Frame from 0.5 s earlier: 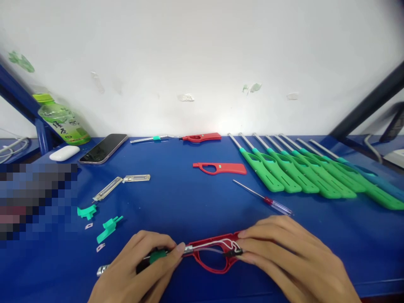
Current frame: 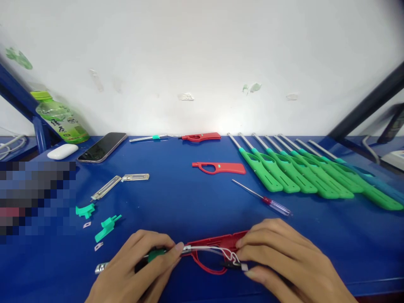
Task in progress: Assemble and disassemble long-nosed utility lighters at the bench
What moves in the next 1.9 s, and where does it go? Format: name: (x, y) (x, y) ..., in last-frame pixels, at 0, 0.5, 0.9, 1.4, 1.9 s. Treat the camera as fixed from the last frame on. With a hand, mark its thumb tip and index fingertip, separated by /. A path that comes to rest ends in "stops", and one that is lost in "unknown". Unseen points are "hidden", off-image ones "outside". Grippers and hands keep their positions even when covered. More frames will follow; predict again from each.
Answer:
right hand: (245, 265)/(239, 259) (219, 253)/(221, 259) (231, 244)/(222, 252) (235, 252)/(231, 237) (246, 238)/(233, 245)

